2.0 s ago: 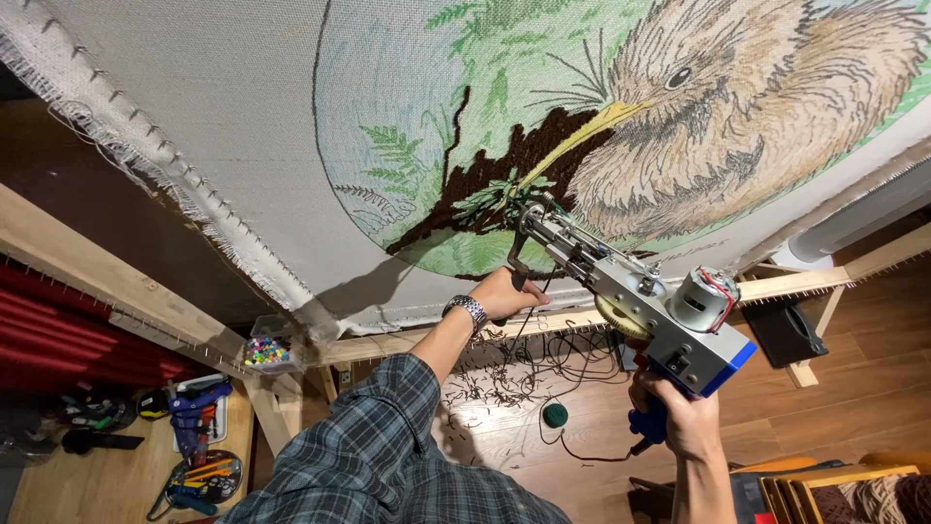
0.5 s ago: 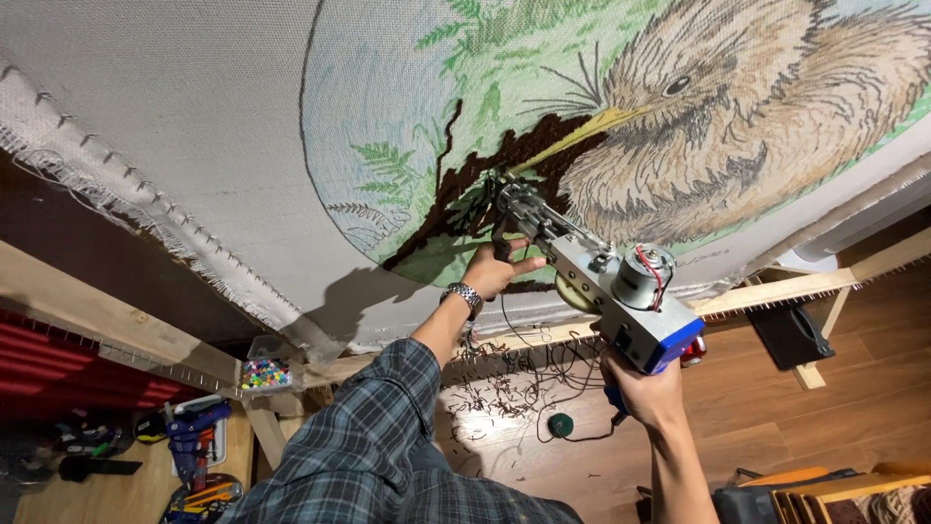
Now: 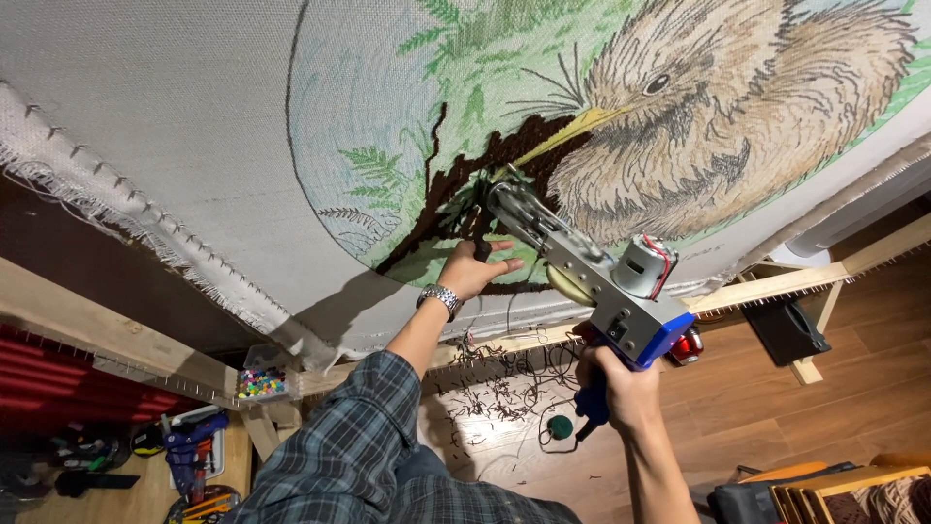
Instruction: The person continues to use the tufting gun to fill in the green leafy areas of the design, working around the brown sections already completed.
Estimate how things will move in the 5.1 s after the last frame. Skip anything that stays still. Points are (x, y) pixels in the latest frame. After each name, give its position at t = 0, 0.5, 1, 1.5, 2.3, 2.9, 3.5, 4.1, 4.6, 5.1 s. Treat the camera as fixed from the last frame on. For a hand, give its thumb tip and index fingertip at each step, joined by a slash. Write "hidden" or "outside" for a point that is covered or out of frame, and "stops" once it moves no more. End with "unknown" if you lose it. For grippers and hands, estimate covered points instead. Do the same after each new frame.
silver and blue tufting gun: (596, 288) (591, 288) (590, 287) (591, 276) (597, 269) (653, 331) (553, 333) (438, 364) (426, 354) (429, 355)
left hand: (521, 265)/(510, 245) (504, 262)/(463, 243) (501, 259)/(463, 237) (505, 255)/(459, 229) (512, 252)/(468, 228) (572, 283)/(559, 308) (484, 322)/(495, 310) (382, 318)/(395, 303) (379, 328)/(392, 296) (379, 321)/(393, 294)
right hand: (583, 350)/(585, 364) (568, 355)/(566, 347) (562, 350)/(546, 324) (567, 349)/(555, 333) (573, 347)/(578, 347) (650, 416)/(650, 418) (642, 363)/(618, 356) (503, 198)/(500, 175) (514, 190)/(518, 178) (497, 195)/(505, 192)

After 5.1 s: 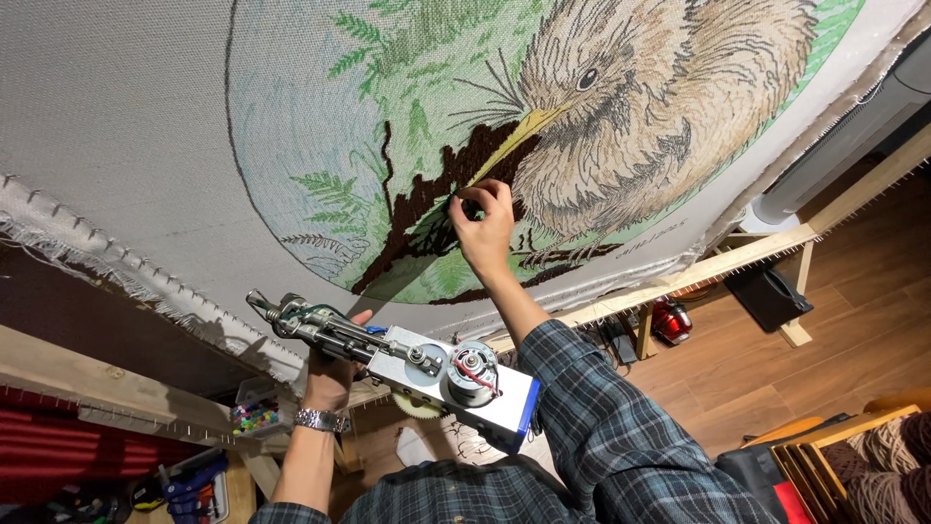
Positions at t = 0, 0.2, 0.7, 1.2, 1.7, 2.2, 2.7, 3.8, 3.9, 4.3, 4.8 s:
right hand: (455, 199)/(462, 195) (453, 202)/(460, 199) (460, 212)/(466, 202) (471, 208)/(476, 209) (467, 208)/(470, 205) (461, 203)/(466, 199) (470, 210)/(475, 212) (471, 205)/(474, 205) (472, 211)/(477, 211) (468, 201)/(471, 201) (473, 222)/(472, 205)

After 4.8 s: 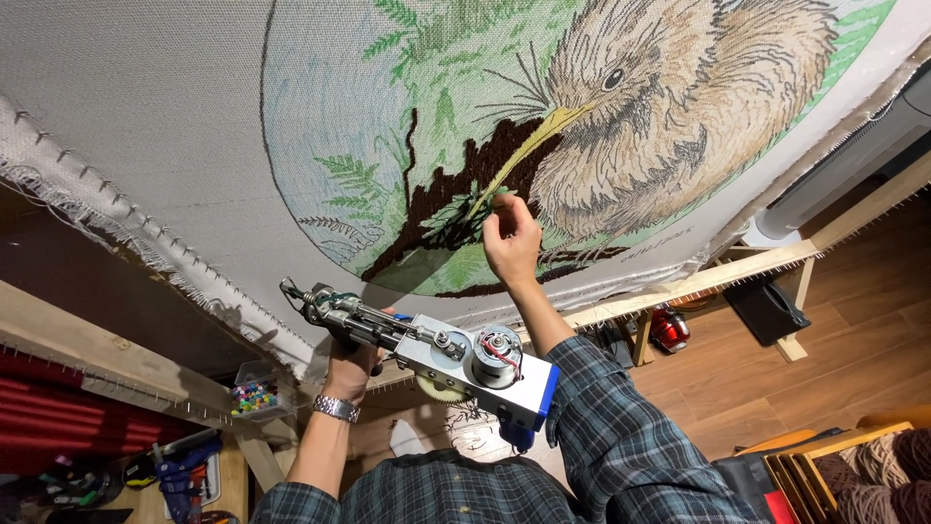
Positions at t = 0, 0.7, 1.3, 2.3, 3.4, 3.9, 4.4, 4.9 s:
left hand: (380, 330)/(389, 308) (383, 332)/(394, 313) (391, 335)/(399, 332) (386, 336)/(397, 317) (368, 333)/(380, 315) stops
right hand: (489, 216)/(489, 198) (452, 236)/(475, 184) (465, 245)/(467, 205) (469, 229)/(470, 202) (462, 201)/(464, 189) (462, 202)/(464, 191) (457, 204)/(463, 187) (456, 218)/(464, 189)

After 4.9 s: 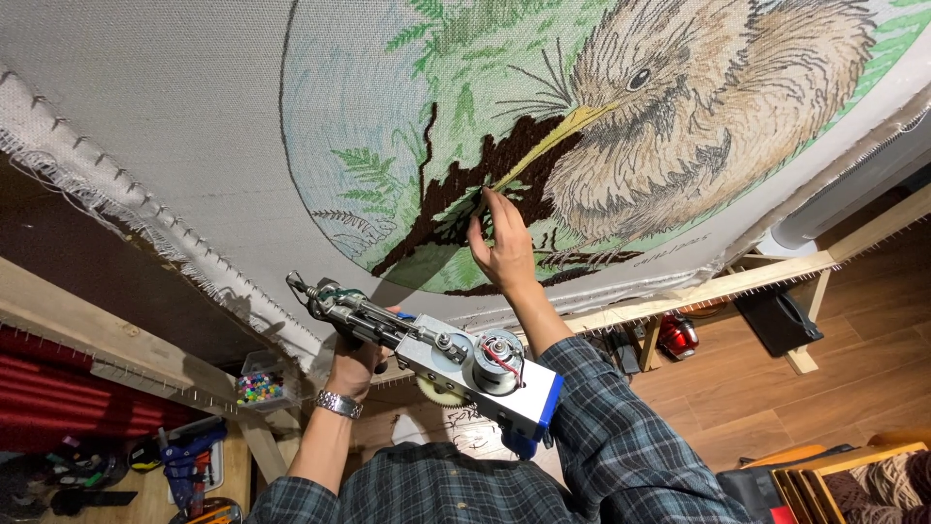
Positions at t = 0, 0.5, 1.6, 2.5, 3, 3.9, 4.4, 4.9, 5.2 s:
silver and blue tufting gun: (435, 351) (437, 351) (449, 355) (587, 340) (626, 343) (628, 334) (590, 335) (585, 359) (571, 357)
left hand: (384, 332)/(396, 307) (389, 332)/(400, 309) (394, 331)/(406, 315) (492, 323)/(491, 321) (532, 323)/(527, 312) (535, 326)/(523, 328) (512, 313)/(514, 307) (513, 330)/(505, 317) (503, 330)/(495, 316)
right hand: (472, 217)/(481, 188) (470, 218)/(481, 187) (467, 229)/(481, 184) (652, 437)/(603, 376) (625, 408)/(630, 430) (627, 393)/(636, 396) (598, 400)/(607, 392) (581, 434)/(597, 438) (566, 436)/(564, 431)

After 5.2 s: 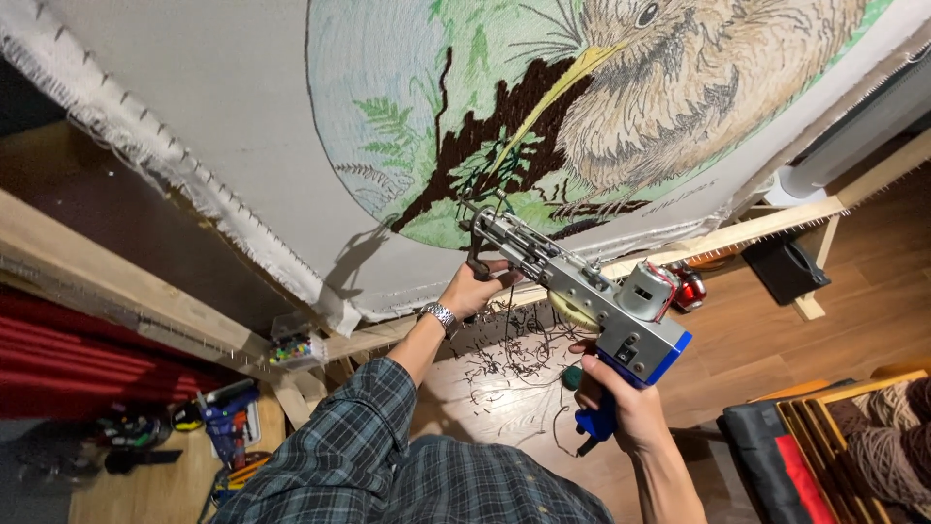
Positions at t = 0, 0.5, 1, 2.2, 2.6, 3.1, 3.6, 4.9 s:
silver and blue tufting gun: (585, 294) (556, 294) (556, 293) (525, 256) (527, 247) (531, 245) (530, 244) (532, 251)
left hand: (520, 274)/(511, 265) (488, 265)/(490, 266) (480, 265)/(479, 265) (434, 214)/(417, 222) (436, 212)/(419, 219) (442, 203)/(423, 216) (444, 204)/(424, 215) (449, 203)/(428, 210)
right hand: (583, 360)/(581, 358) (523, 359)/(521, 340) (518, 356)/(515, 337) (484, 303)/(481, 288) (486, 298)/(485, 292) (493, 292)/(487, 281) (495, 294)/(490, 285) (501, 286)/(495, 281)

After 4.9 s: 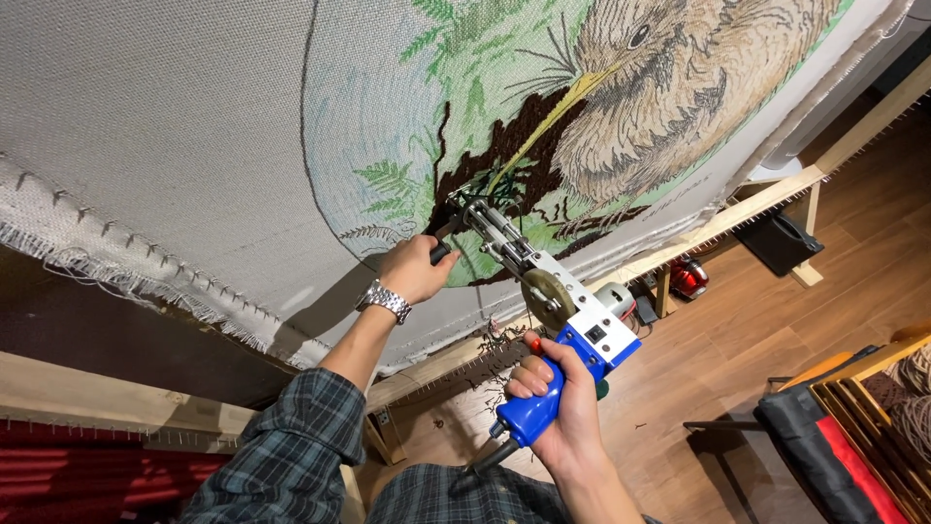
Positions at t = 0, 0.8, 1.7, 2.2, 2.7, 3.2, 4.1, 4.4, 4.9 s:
silver and blue tufting gun: (560, 294) (563, 285) (572, 283) (640, 326) (669, 330) (701, 319) (734, 318) (736, 320) (727, 319)
left hand: (459, 254)/(438, 263) (464, 244)/(437, 235) (478, 257)/(462, 266) (563, 295)/(557, 304) (563, 316)/(558, 293) (474, 216)/(473, 217) (470, 200)/(469, 204) (499, 233)/(499, 234) (474, 207)/(475, 213)
right hand: (541, 343)/(532, 337) (542, 328)/(531, 318) (549, 338)/(541, 324) (626, 404)/(608, 384) (669, 412)/(665, 402) (706, 408)/(686, 381) (739, 400)/(718, 372) (744, 402)/(721, 374) (744, 412)/(720, 383)

